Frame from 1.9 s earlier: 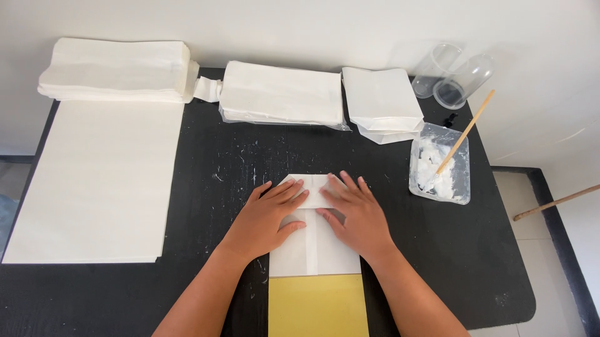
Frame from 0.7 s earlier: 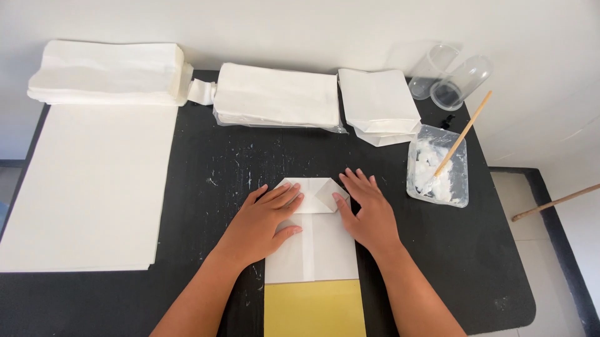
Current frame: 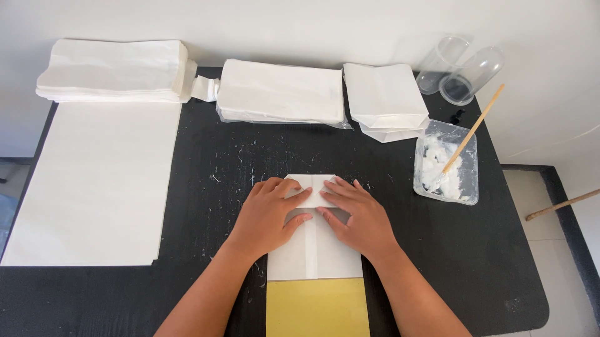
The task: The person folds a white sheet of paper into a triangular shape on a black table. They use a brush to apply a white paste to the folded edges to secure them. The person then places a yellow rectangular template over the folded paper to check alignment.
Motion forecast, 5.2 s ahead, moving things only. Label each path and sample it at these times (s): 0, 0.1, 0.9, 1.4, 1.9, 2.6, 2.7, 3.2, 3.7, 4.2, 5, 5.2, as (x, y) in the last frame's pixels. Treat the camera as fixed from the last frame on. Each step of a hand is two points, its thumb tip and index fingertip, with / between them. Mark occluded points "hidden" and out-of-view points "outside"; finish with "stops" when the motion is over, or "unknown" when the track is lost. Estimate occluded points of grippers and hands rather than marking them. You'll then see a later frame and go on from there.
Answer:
folded white paper bag: (313, 230) (313, 231) (312, 234) (313, 233) (313, 234) (313, 234) (313, 233) (311, 250) (333, 229) (382, 151) (370, 156) (425, 152)
yellow and brown cardboard template: (315, 294) (315, 294) (315, 294) (315, 294) (315, 294) (315, 294) (312, 297) (308, 319) (295, 298) (297, 148) (283, 156) (274, 145)
left hand: (307, 214)/(310, 196) (300, 210)/(304, 198) (303, 218)/(309, 200) (304, 216)/(306, 196) (304, 213)/(313, 196) (301, 214)/(308, 200) (299, 214)/(303, 189) (301, 202)/(295, 181) (274, 182)/(299, 177) (238, 177)/(250, 167) (223, 179)/(230, 164) (196, 176)/(199, 153)
right hand: (322, 211)/(320, 195) (327, 206)/(327, 194) (329, 208)/(327, 200) (328, 212)/(324, 195) (332, 207)/(331, 190) (328, 217)/(332, 197) (328, 217)/(332, 185) (329, 209)/(345, 193) (384, 187)/(385, 170) (440, 176)/(453, 173) (435, 170)/(423, 169) (478, 171)/(474, 175)

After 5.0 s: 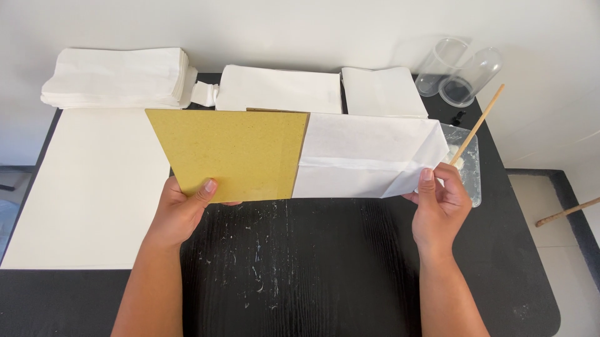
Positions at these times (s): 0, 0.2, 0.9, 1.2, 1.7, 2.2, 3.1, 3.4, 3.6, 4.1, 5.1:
folded white paper bag: (367, 156) (424, 152) (421, 118) (401, 89) (384, 93) stops
yellow and brown cardboard template: (277, 155) (269, 145) (206, 85) (219, 91) (235, 99) (338, 140) (311, 220) stops
left hand: (217, 179)/(225, 164) (192, 176)/(195, 154) (161, 156)/(165, 141) (170, 155)/(179, 146) (188, 156)/(197, 148) (281, 273)/(299, 210) (127, 273)/(126, 241) (118, 264)/(131, 243) (127, 268)/(136, 248) (145, 267)/(152, 249) (132, 268)/(140, 249)
right hand: (432, 169)/(421, 169) (477, 169)/(474, 174) (474, 164)/(477, 139) (411, 125)/(436, 111) (378, 133)/(402, 113) (378, 159)/(373, 139) (339, 187)/(355, 211) (335, 187)/(349, 209) (335, 186)/(348, 207) (333, 189)/(345, 209) (332, 190)/(345, 209)

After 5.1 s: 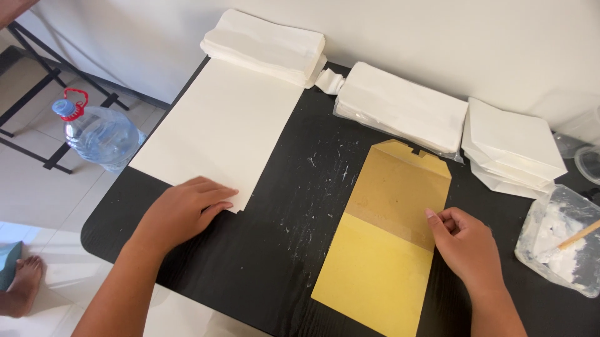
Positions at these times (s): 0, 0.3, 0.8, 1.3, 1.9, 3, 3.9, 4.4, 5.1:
yellow and brown cardboard template: (388, 233) (388, 233) (388, 233) (388, 233) (388, 233) (388, 233) (388, 233) (388, 233) (369, 276)
white paper sheet: (223, 131) (223, 131) (224, 131) (218, 126) (196, 116) (152, 102) (365, 203) (426, 217) (404, 205)
left hand: (228, 205)/(237, 193) (227, 207)/(233, 190) (224, 192)/(232, 184) (226, 184)/(228, 169) (231, 171)/(233, 161) (157, 165)/(171, 163) (196, 178)/(210, 171) (355, 125)/(349, 118) (363, 160)/(366, 152)
right hand: (428, 211)/(433, 235) (428, 212)/(432, 235) (427, 212)/(432, 234) (423, 210)/(428, 224) (286, 90)/(280, 73) (293, 76)/(279, 78) (509, 187)/(545, 166) (529, 190)/(549, 174) (417, 214)/(431, 185)

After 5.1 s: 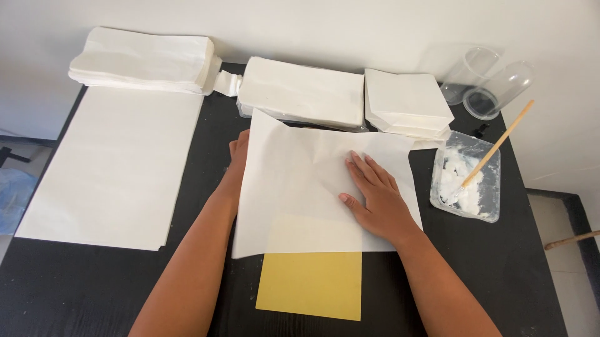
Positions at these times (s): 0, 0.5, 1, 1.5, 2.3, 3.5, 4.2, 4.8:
yellow and brown cardboard template: (312, 267) (338, 273) (206, 174) (140, 226) (295, 240) (304, 250) (307, 255) (309, 253)
white paper sheet: (325, 190) (329, 197) (334, 195) (361, 207) stops
left hand: (275, 157)/(277, 148) (281, 161)/(287, 154) (136, 118)/(138, 121) (120, 127)/(123, 107) (261, 146)/(265, 145) (278, 157)/(280, 156) (282, 167)/(282, 166) (282, 168)/(282, 167)
right hand: (338, 195)/(346, 163) (340, 197)/(343, 165) (340, 193)/(347, 162) (335, 193)/(345, 164) (367, 176)/(371, 151) (359, 182)/(371, 158) (354, 182)/(369, 157) (347, 188)/(369, 156)

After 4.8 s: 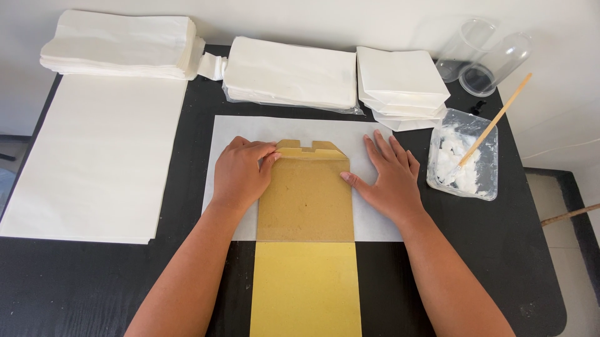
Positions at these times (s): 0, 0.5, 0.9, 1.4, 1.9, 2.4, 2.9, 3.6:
white paper sheet: (358, 197) (358, 197) (358, 197) (358, 197) (239, 166) (220, 168) (189, 171) (209, 174)
left hand: (274, 156)/(274, 154) (273, 156)/(275, 156) (274, 156)/(275, 157) (319, 215)/(318, 161) (323, 216)/(317, 158) (324, 217)/(314, 160) (321, 215)/(311, 161) (322, 220)/(312, 161)
right hand: (343, 174)/(365, 140) (342, 172)/(365, 140) (343, 172)/(365, 140) (345, 170)/(364, 139) (367, 167)/(394, 135) (367, 168)/(378, 122) (319, 156)/(336, 108) (377, 143)/(386, 118)

